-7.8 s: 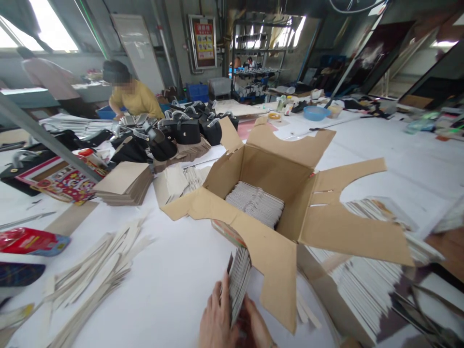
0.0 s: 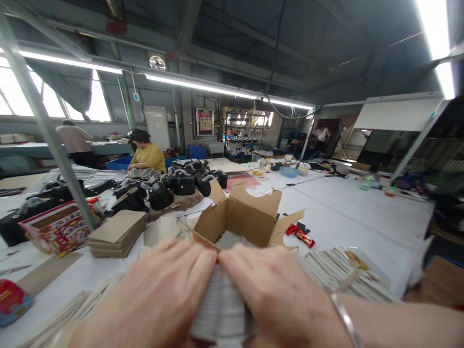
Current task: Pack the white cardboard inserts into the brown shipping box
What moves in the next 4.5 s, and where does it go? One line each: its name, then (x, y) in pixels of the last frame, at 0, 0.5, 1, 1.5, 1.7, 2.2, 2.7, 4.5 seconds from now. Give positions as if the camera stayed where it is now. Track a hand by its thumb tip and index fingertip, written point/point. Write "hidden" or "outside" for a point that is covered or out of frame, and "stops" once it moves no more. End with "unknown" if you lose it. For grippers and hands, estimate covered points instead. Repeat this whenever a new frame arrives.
stack of white cardboard inserts: (220, 307) (251, 213) (242, 226) (236, 233) (234, 237) (227, 251) (223, 256) (230, 258)
left hand: (203, 285)/(208, 270) (243, 213)/(243, 191) (235, 229)/(234, 213) (226, 234)/(230, 219) (226, 241)/(231, 225) (218, 258)/(225, 244) (214, 261)/(223, 249) (227, 248)/(225, 251)
right hand: (236, 288)/(225, 261) (251, 211)/(243, 191) (241, 226)/(237, 212) (232, 235)/(233, 219) (232, 240)/(233, 226) (231, 258)/(228, 243) (229, 267)/(224, 250) (228, 247)/(233, 252)

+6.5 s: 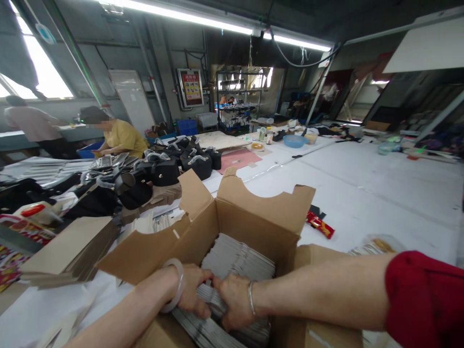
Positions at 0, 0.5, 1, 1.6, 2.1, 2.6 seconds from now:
stack of white cardboard inserts: (213, 317) (212, 309) (220, 328) (223, 329) (217, 324) (222, 314)
left hand: (207, 321)/(214, 288) (203, 323)/(213, 286) (201, 322)/(215, 284) (202, 313)/(215, 285) (202, 306)/(216, 268) (196, 319)/(215, 255)

